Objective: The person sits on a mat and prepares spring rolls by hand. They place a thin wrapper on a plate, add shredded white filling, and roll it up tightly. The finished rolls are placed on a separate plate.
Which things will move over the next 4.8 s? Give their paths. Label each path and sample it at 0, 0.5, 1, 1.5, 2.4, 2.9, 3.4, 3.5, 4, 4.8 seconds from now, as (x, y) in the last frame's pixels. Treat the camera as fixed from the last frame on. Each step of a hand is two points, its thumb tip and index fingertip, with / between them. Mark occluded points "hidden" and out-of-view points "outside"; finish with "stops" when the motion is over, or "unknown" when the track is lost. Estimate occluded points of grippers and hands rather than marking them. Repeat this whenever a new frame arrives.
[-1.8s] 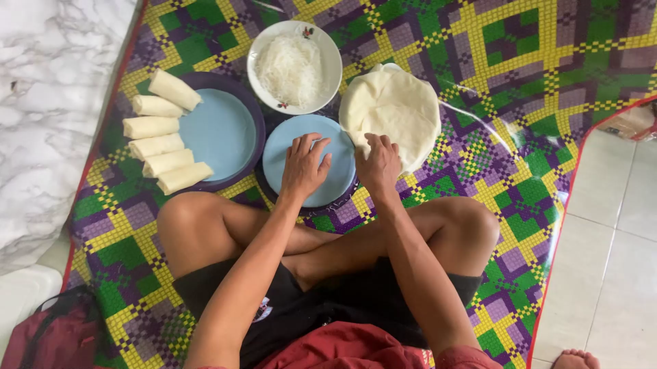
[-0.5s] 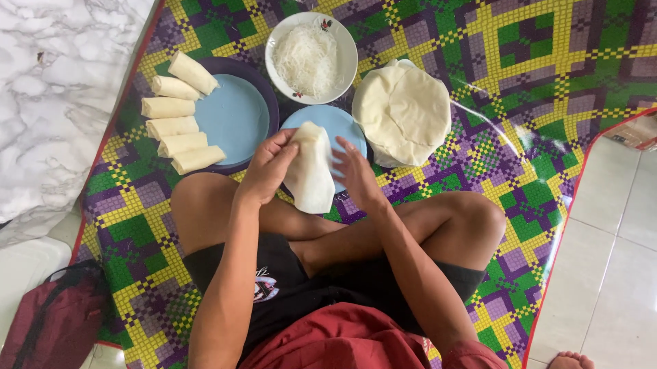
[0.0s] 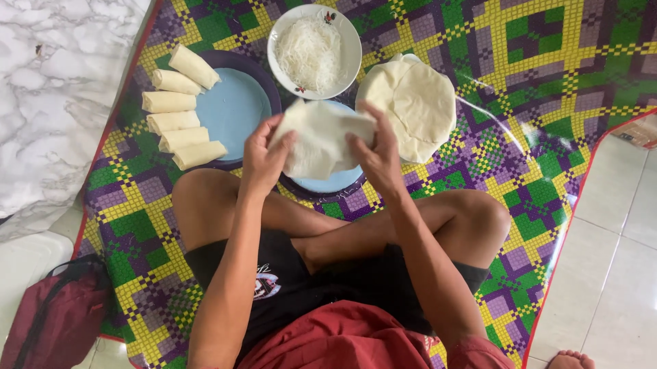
thin round spring roll wrapper: (321, 138) (318, 151) (318, 147) (319, 147) (322, 151) stops
plate stacked with cream wrappers: (408, 108) (408, 108) (408, 108) (408, 108) (408, 108) (408, 108) (408, 108) (408, 108) (408, 108) (390, 68)
left hand: (295, 128)/(290, 120) (301, 145)/(297, 140) (300, 154)/(277, 137) (306, 160)/(280, 134) (304, 165)/(275, 156) (297, 129)/(287, 117) (282, 117)/(273, 109) (278, 113)/(270, 108) (269, 109)/(261, 102) (292, 148)/(273, 145)
right hand: (349, 136)/(361, 100) (347, 147)/(346, 144) (355, 142)/(358, 139) (338, 139)/(351, 140) (355, 143)/(361, 141) (366, 139)/(375, 146) (346, 89)/(357, 78) (344, 88)/(356, 77) (342, 80)/(347, 74) (364, 110)/(359, 92)

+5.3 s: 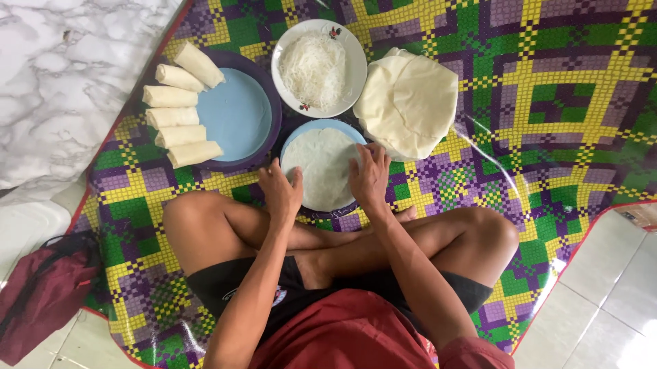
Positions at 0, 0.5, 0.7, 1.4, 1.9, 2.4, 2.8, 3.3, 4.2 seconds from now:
left hand: (296, 167)/(276, 160) (296, 167)/(276, 160) (302, 172)/(285, 155) (324, 174)/(311, 148) (324, 171)/(313, 144) (326, 158)/(323, 133) (325, 165)/(317, 137) (325, 168)/(317, 140) (321, 170)/(317, 141)
right hand: (352, 161)/(357, 145) (355, 161)/(354, 145) (360, 161)/(358, 161) (327, 169)/(328, 147) (328, 169)/(327, 144) (327, 164)/(329, 138) (326, 166)/(329, 138) (325, 168)/(328, 139) (329, 171)/(327, 143)

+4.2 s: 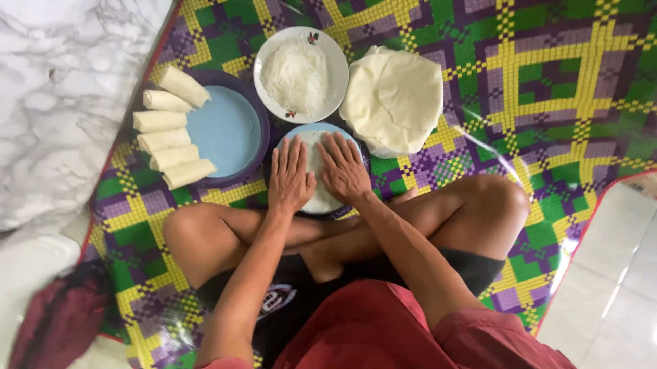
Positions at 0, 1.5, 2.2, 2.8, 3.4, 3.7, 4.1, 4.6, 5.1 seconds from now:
left hand: (313, 171)/(305, 142) (315, 166)/(308, 138) (324, 159)/(321, 132) (312, 180)/(293, 148) (314, 181)/(296, 149) (315, 178)/(296, 146) (322, 160)/(307, 133) (324, 154)/(319, 126) (313, 179)/(299, 149)
right hand: (322, 170)/(316, 143) (323, 159)/(323, 132) (335, 205)/(331, 177) (333, 185)/(333, 155) (315, 190)/(315, 161) (320, 184)/(315, 155) (322, 163)/(326, 133) (323, 165)/(326, 137) (319, 175)/(320, 143)

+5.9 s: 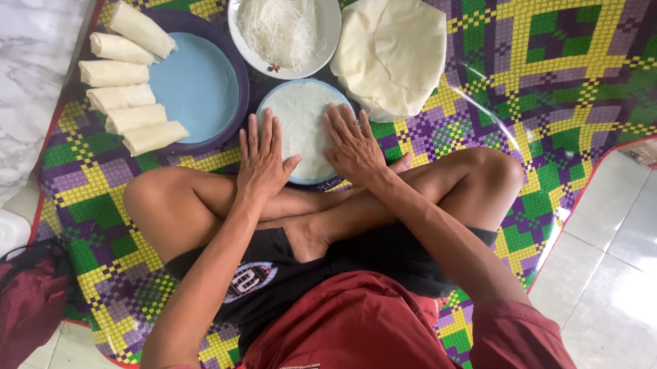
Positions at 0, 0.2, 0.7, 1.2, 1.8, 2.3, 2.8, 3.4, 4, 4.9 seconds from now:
thin round spring roll wrapper: (303, 130) (304, 132) (308, 135) (308, 122) (307, 135) (314, 135) (310, 136) (316, 138) (309, 120) (309, 142)
left hand: (302, 156)/(277, 118) (298, 145)/(270, 112) (276, 129)/(267, 128) (300, 111)/(303, 91) (299, 148)/(293, 124) (303, 134)/(288, 103) (287, 120)/(272, 88) (279, 115)/(276, 115) (279, 146)/(278, 141) (310, 163)/(291, 131)
right hand: (324, 150)/(325, 115) (325, 148)/(331, 112) (342, 118)/(344, 120) (329, 102)/(326, 99) (342, 128)/(330, 112) (305, 135)/(304, 102) (334, 113)/(337, 84) (338, 106)/(330, 98) (345, 124)/(340, 127) (337, 151)/(318, 123)

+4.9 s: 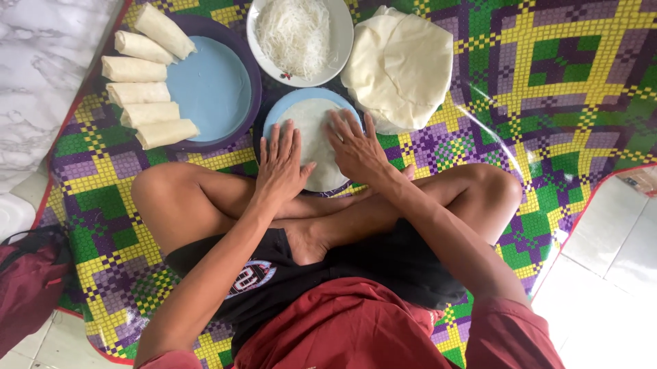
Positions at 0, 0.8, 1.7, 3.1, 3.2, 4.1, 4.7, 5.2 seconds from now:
left hand: (315, 164)/(298, 132) (320, 150)/(298, 117) (312, 133)/(299, 102) (296, 114)/(280, 87) (286, 100)/(277, 76) (297, 134)/(287, 108) (300, 138)/(287, 110) (304, 142)/(290, 111)
right hand: (342, 154)/(325, 126) (328, 151)/(323, 121) (315, 144)/(315, 111) (315, 125)/(316, 92) (319, 106)/(316, 78) (303, 147)/(302, 115) (317, 143)/(320, 110) (317, 144)/(320, 112)

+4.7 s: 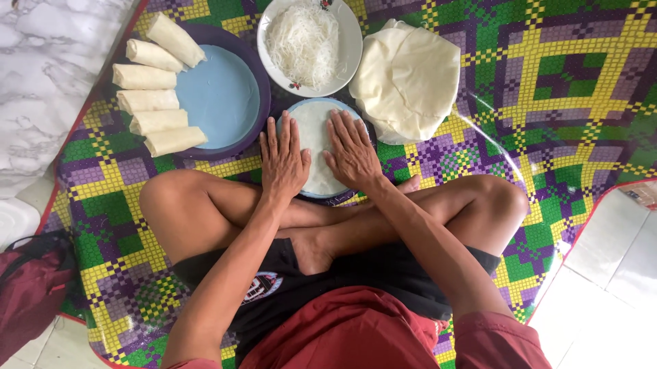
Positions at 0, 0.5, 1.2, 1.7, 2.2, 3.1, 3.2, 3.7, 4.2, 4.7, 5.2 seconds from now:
left hand: (307, 147)/(295, 120) (311, 152)/(298, 120) (310, 150)/(298, 120) (311, 145)/(300, 115) (320, 147)/(308, 116) (312, 142)/(306, 118) (312, 141)/(306, 119) (310, 141)/(305, 119) (311, 142)/(303, 114) (316, 146)/(304, 115) (320, 148)/(309, 117)

